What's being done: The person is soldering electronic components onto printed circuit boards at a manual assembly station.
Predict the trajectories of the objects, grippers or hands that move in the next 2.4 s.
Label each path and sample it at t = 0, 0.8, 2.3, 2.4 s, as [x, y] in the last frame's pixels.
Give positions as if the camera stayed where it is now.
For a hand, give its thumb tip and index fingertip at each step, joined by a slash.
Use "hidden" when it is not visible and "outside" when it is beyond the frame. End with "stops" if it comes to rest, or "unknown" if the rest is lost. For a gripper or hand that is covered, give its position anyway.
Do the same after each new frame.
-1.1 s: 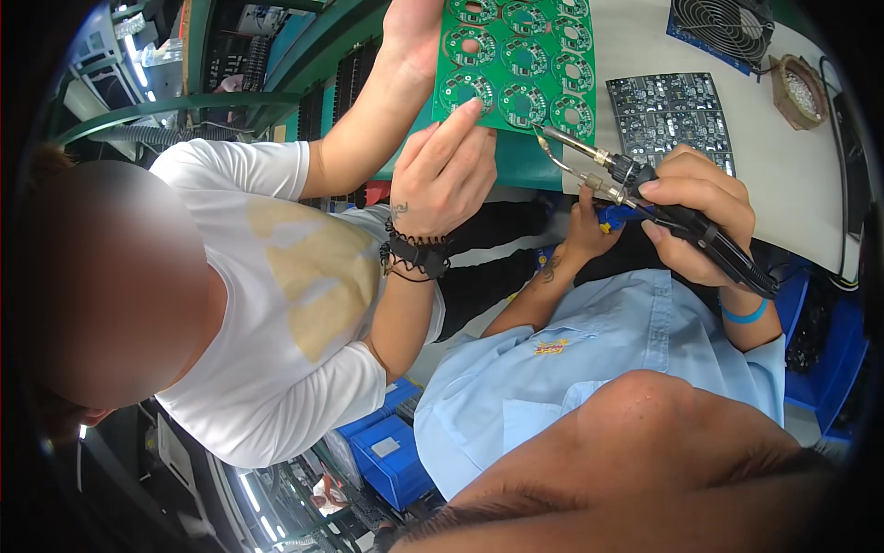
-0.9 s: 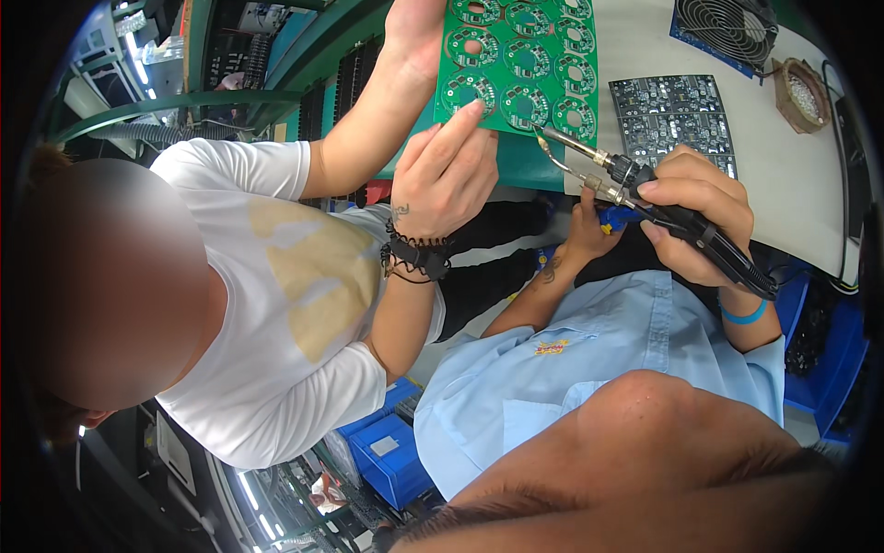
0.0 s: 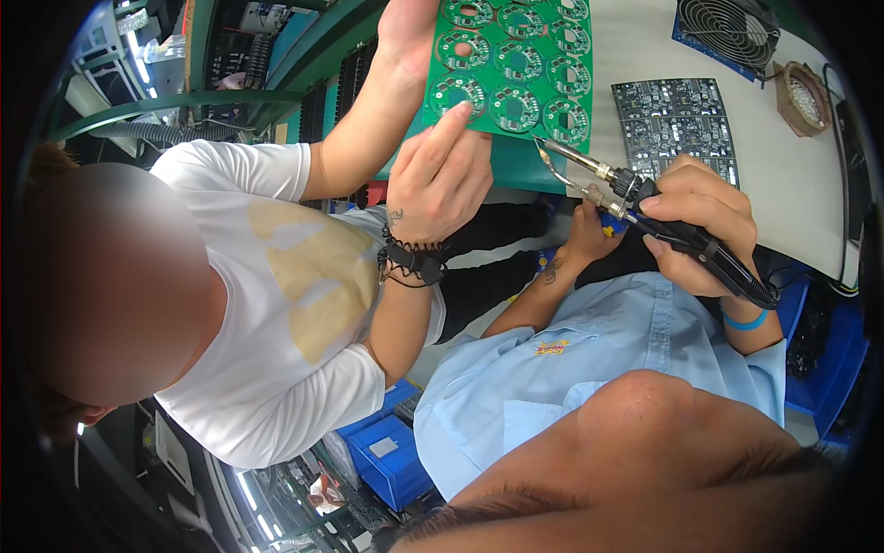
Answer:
black soldering gun: [663, 225] [829, 218] [843, 248] [843, 247]
blue and yellow desoldering pump: [605, 225] [609, 222] [481, 144] [479, 140]
left hand: [622, 220]/[598, 181] [617, 219]/[582, 183] [407, 167]/[531, 114] [401, 171]/[522, 105]
right hand: [656, 244]/[646, 212] [817, 208]/[831, 187] [828, 204]/[845, 185] [828, 204]/[844, 185]

